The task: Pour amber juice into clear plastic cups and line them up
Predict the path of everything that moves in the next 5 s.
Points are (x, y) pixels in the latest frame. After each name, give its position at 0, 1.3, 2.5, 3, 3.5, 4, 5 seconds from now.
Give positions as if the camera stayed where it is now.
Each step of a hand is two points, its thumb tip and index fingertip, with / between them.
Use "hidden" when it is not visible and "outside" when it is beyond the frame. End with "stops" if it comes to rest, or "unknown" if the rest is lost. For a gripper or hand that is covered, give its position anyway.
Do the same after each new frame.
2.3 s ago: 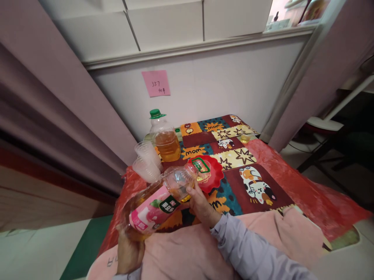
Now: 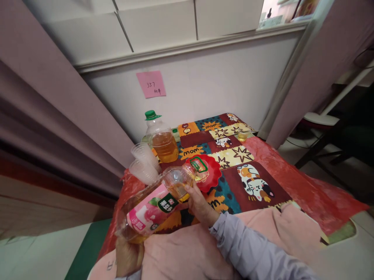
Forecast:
left hand: (124, 214)/(133, 203) (126, 216)/(132, 206) (128, 214)/(133, 203) (129, 216)/(133, 206) (130, 214)/(134, 205) (109, 230)/(132, 211) (134, 221)/(123, 201)
right hand: (184, 184)/(183, 171) (185, 183)/(183, 170) (185, 183)/(182, 171) (185, 183)/(183, 170) (185, 183)/(182, 172) (183, 187)/(184, 170) (166, 209)/(172, 176)

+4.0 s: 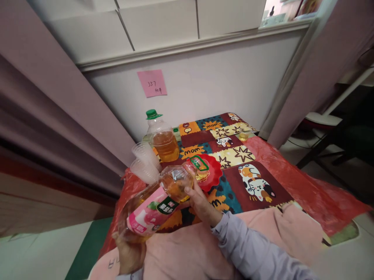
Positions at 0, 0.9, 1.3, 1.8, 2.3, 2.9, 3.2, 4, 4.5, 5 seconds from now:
open juice bottle with pink label: (160, 201) (155, 204) (156, 203) (155, 206) (157, 205) (158, 205) (156, 206) (158, 207) stops
clear plastic cup: (200, 170) (200, 170) (200, 170) (199, 171) (219, 151) (251, 140) stops
left hand: (111, 229)/(133, 210) (135, 220)/(124, 200) (156, 221)/(140, 189) (154, 228)/(134, 194) (155, 225)/(136, 194) (156, 224)/(136, 194) (155, 228)/(133, 196) (157, 232)/(135, 197) (157, 234)/(134, 198) (157, 236)/(134, 198)
right hand: (184, 186)/(185, 169) (168, 208)/(173, 176) (160, 232)/(161, 182) (200, 173)/(201, 157) (215, 154)/(219, 146) (247, 139)/(257, 135) (247, 141)/(257, 136) (217, 138)/(216, 138) (145, 173)/(137, 168) (145, 171)/(146, 173)

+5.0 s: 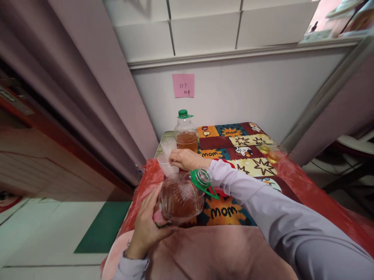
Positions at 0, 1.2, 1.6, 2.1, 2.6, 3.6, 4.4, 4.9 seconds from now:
clear plastic cup: (168, 159) (218, 171) stops
left hand: (178, 225)/(161, 185) (179, 220)/(162, 184) (179, 220)/(163, 183) (181, 220)/(164, 183) (181, 216)/(165, 183) unknown
right hand: (170, 163)/(171, 165) (222, 174)/(219, 172) (218, 178)/(222, 159) (220, 177)/(229, 159) (194, 232)/(190, 175) (201, 218)/(202, 173) (198, 212)/(199, 173) (198, 204)/(200, 169)

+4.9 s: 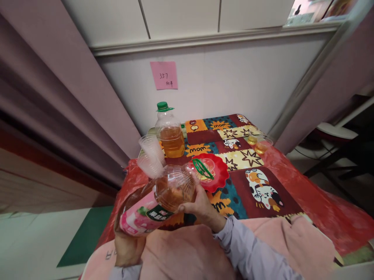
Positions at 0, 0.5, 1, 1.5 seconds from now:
left hand: (126, 206)/(134, 195) (130, 209)/(127, 199) stops
right hand: (178, 210)/(184, 168) (180, 199)/(187, 165) (183, 196)/(189, 166) (184, 192)/(190, 167)

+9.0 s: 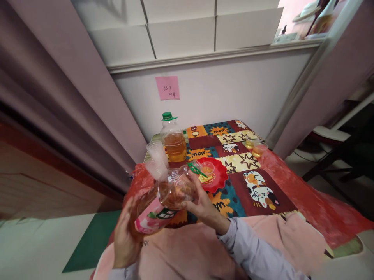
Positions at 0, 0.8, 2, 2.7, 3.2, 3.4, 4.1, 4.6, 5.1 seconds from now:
open juice bottle with pink label: (164, 199) (154, 201) (149, 206) (155, 211) (155, 212) (155, 213) (155, 212) (153, 206) (156, 205)
clear plastic cup: (207, 172) (206, 172) (269, 159) (262, 155) (267, 162) stops
clear plastic cup: hidden hidden hidden hidden hidden (154, 169) (153, 152) (209, 171) (208, 172)
right hand: (180, 204)/(184, 172) (203, 177)/(208, 157) (264, 158)/(275, 154) (249, 150)/(260, 141) (158, 172)/(155, 168) (155, 171)/(156, 173) (152, 158)/(155, 159) (213, 171)/(213, 174) (211, 174)/(207, 172)

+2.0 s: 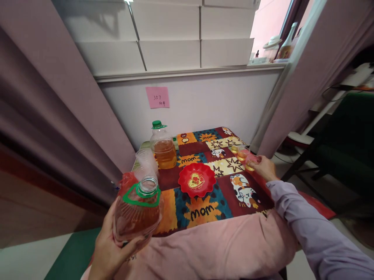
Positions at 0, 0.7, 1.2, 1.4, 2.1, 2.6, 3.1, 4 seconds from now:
open juice bottle with pink label: (138, 215) (144, 220) (144, 220) (144, 221) (145, 221) (143, 215) (145, 214) (165, 204)
clear plastic cup: (252, 163) (243, 160) (248, 165) stops
clear plastic cup: hidden hidden hidden (143, 178) (143, 160) (198, 176) (198, 178) (195, 179)
left hand: (145, 230)/(120, 198) (147, 239)/(120, 205) (147, 246)/(117, 209) (146, 246)/(117, 208) (148, 246)/(119, 208) (145, 239)/(120, 203) (147, 237)/(123, 201) (169, 233)/(146, 191)
right hand: (248, 162)/(256, 158) (233, 155)/(242, 147) (148, 180)/(145, 176) (144, 179)/(146, 181) (142, 166)/(145, 167) (202, 176)/(202, 179) (200, 179)/(197, 178) (172, 235)/(167, 189)

